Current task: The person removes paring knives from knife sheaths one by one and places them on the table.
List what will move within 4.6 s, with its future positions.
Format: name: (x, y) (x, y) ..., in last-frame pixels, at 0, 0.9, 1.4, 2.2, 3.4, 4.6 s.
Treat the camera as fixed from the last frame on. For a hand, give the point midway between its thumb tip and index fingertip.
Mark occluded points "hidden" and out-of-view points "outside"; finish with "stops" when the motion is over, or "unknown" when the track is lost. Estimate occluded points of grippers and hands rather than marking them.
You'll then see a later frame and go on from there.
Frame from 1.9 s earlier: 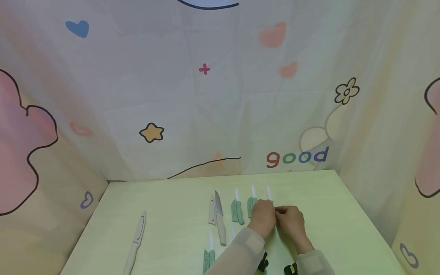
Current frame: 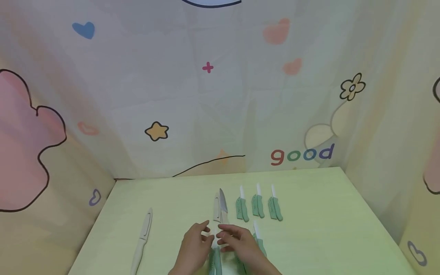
cream-handled steel paring knife: (142, 241) (142, 241) (142, 241) (143, 243) (167, 240) (214, 231)
cream knife sheath: (146, 224) (146, 224) (146, 224) (148, 225) (166, 221) (213, 212)
left hand: (214, 222) (164, 241) (138, 246) (144, 250) (173, 246) (218, 239)
right hand: (222, 223) (179, 238) (164, 246) (155, 252) (174, 243) (218, 235)

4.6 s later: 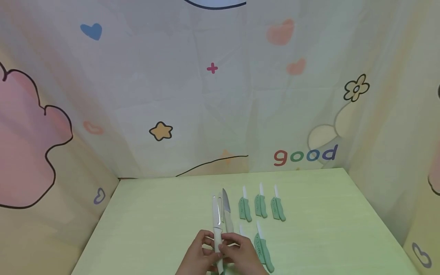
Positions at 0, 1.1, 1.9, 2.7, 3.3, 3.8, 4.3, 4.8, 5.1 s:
cream-handled steel paring knife: (217, 231) (244, 234) (244, 240) (242, 247) (242, 257) (250, 251) (253, 239) (253, 233) (252, 231)
cream knife sheath: (217, 212) (244, 216) (243, 220) (236, 211) (227, 205) (225, 208) (234, 228) (241, 243) (242, 245)
left hand: (221, 238) (244, 240) (242, 213) (236, 206) (228, 199) (226, 204) (234, 219) (241, 232) (242, 236)
right hand: (221, 234) (243, 239) (245, 245) (244, 253) (247, 263) (251, 256) (254, 244) (253, 236) (252, 234)

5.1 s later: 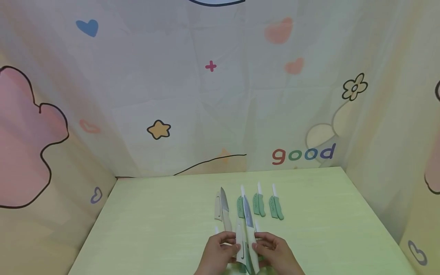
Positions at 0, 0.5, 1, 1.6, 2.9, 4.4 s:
cream-handled steel paring knife: (250, 230) (250, 230) (256, 231) (271, 235) (283, 247) (284, 246)
cream knife sheath: (241, 244) (243, 246) (250, 246) (261, 249) (275, 250) (275, 242)
left hand: (240, 235) (243, 236) (249, 236) (260, 238) (274, 242) (283, 252)
right hand: (251, 233) (251, 232) (257, 234) (271, 238) (283, 248) (287, 246)

